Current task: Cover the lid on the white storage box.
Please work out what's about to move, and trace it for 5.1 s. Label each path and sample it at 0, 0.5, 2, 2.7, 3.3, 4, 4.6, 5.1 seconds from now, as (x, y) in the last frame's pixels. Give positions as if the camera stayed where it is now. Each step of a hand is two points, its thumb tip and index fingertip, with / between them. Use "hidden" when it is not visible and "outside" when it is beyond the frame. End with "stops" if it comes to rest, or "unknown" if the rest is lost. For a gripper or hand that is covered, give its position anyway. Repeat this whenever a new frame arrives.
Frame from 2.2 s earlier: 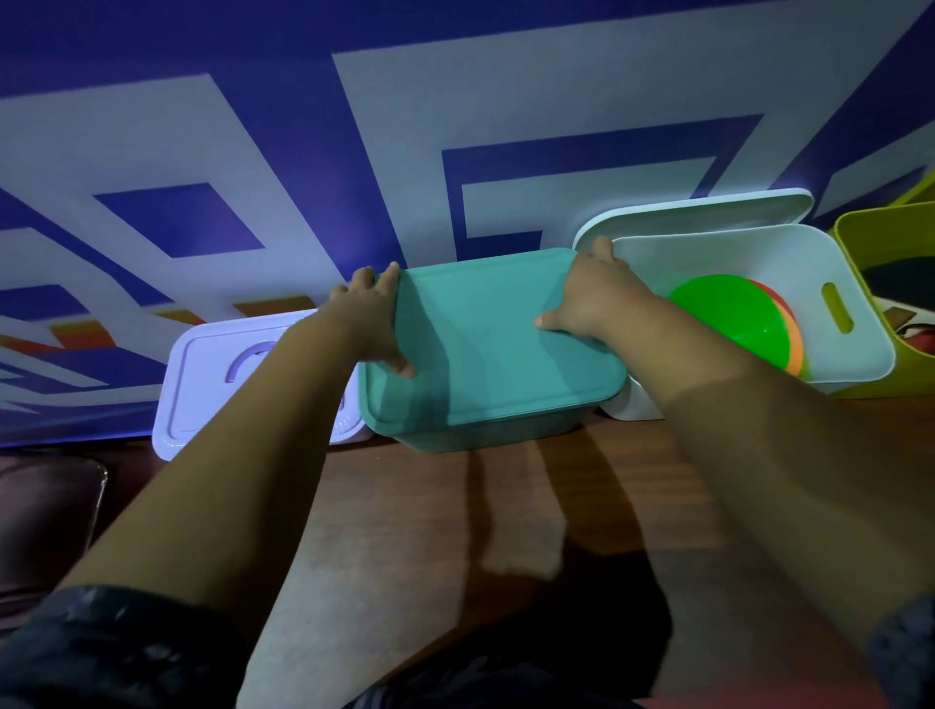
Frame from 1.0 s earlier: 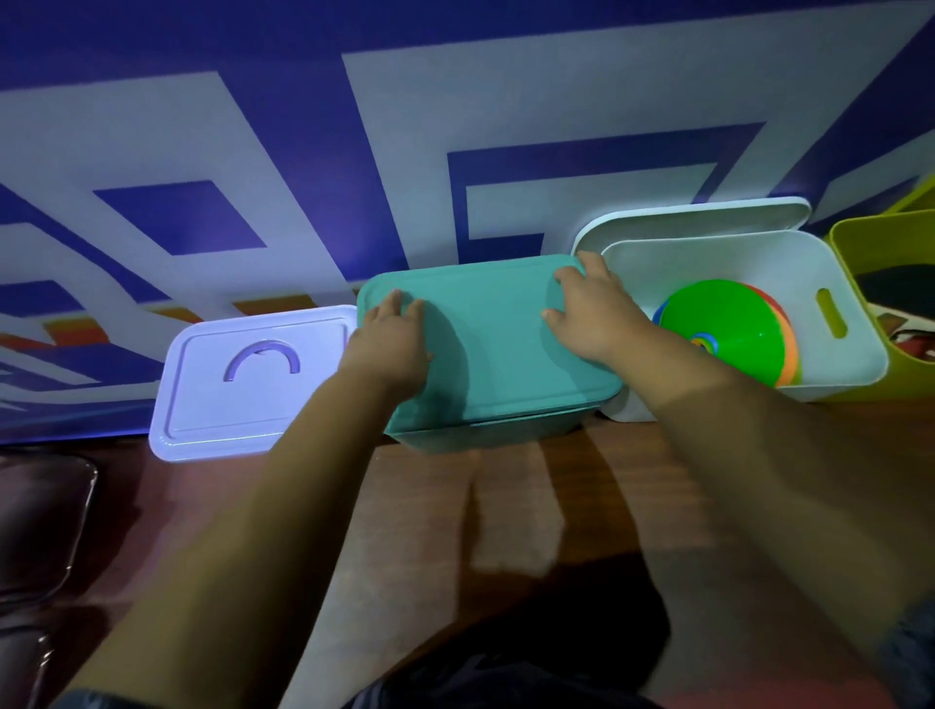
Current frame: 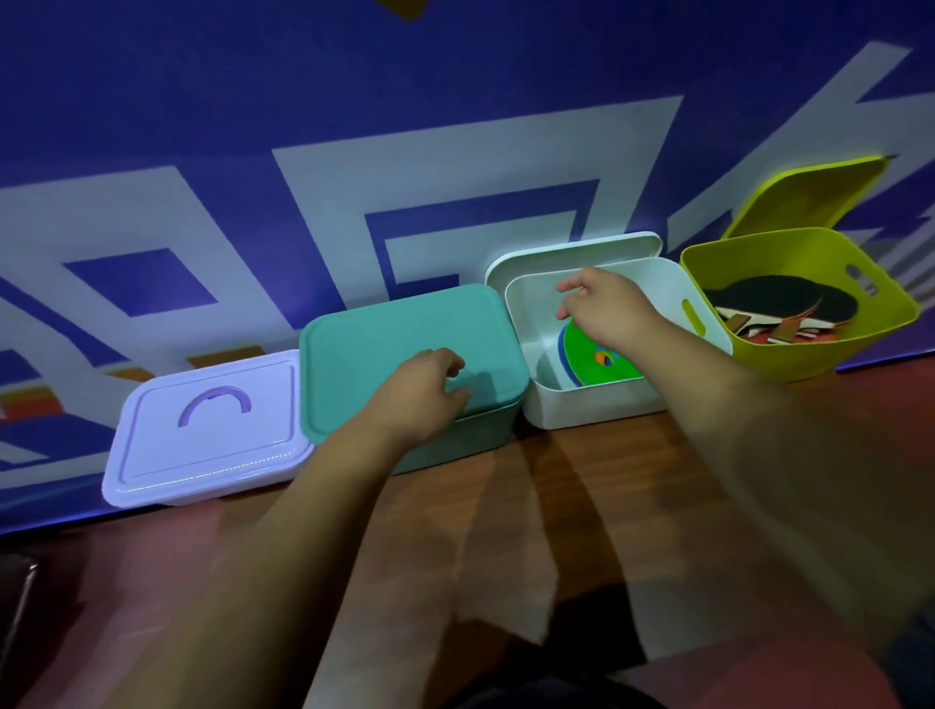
white box lid: (573, 259) (561, 261) (628, 330) (623, 338) (625, 340) (624, 346) (620, 343) (605, 321)
left hand: (465, 385)/(459, 360) (555, 333)/(545, 316) (598, 408)/(595, 372) (605, 420)/(593, 391) (564, 398)/(567, 422) (566, 413)/(571, 439) (633, 424)/(618, 368) (609, 385)/(604, 339)
right hand: (570, 305)/(556, 292) (650, 254)/(635, 235) (728, 370)/(721, 350) (738, 357)/(747, 352) (738, 352)/(729, 357) (735, 369)/(733, 379) (696, 367)/(692, 341) (679, 345)/(675, 319)

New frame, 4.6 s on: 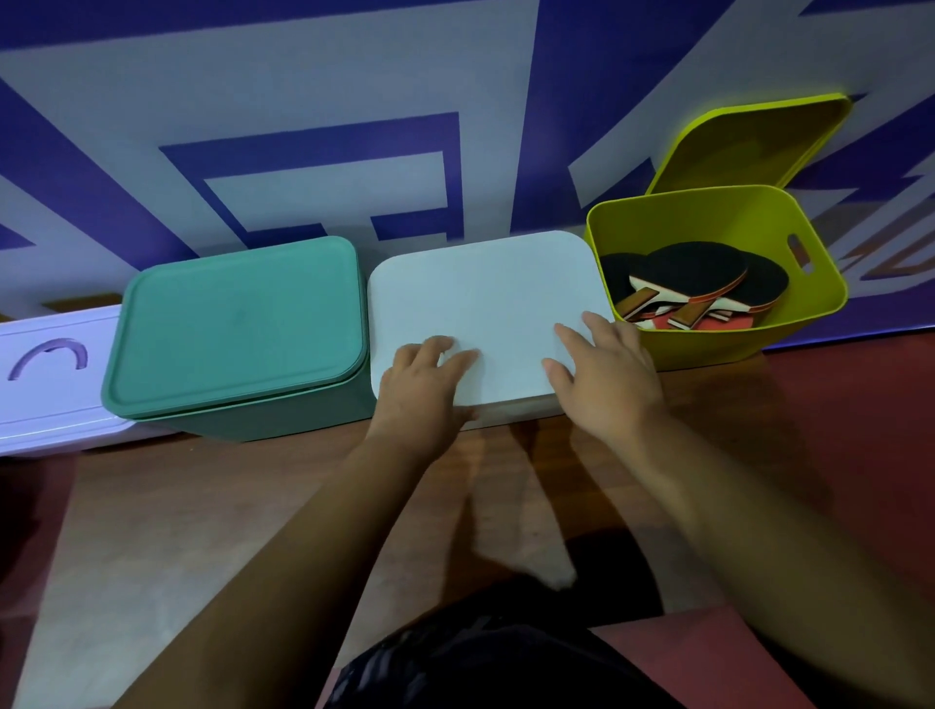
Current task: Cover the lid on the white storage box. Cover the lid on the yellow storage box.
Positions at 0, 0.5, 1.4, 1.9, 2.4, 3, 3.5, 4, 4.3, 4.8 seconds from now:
white box lid: (491, 317) (480, 290) (471, 296) stops
yellow box lid: (747, 152) (747, 152) (762, 150) (759, 156) (826, 130) (726, 206) (718, 248) (714, 265) stops
left hand: (476, 414)/(470, 349) (459, 367)/(462, 313) (661, 326)/(677, 300) (679, 339)/(693, 333) (688, 342)/(698, 340) (656, 298)/(655, 305) (690, 324)/(626, 282) (680, 352)/(651, 327) (727, 348)/(709, 288) (729, 343)/(705, 267)
right hand: (553, 355)/(565, 322) (541, 328)/(551, 294) (781, 157)/(773, 119) (802, 127)/(789, 117) outside/(920, 54) (884, 159)/(878, 126) (843, 244)/(821, 234) (801, 269)/(821, 242) (802, 274)/(824, 233) (804, 267)/(828, 221)

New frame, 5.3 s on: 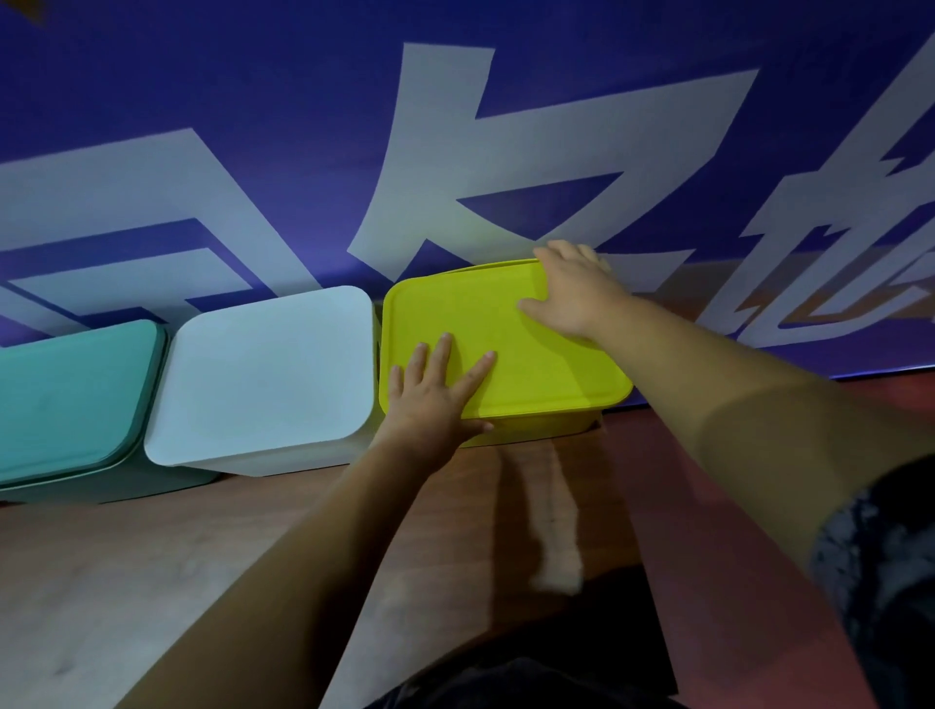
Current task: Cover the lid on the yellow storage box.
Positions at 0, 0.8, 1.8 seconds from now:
right hand: (517, 300)/(540, 248) (486, 283)/(515, 265) (523, 324)/(521, 284)

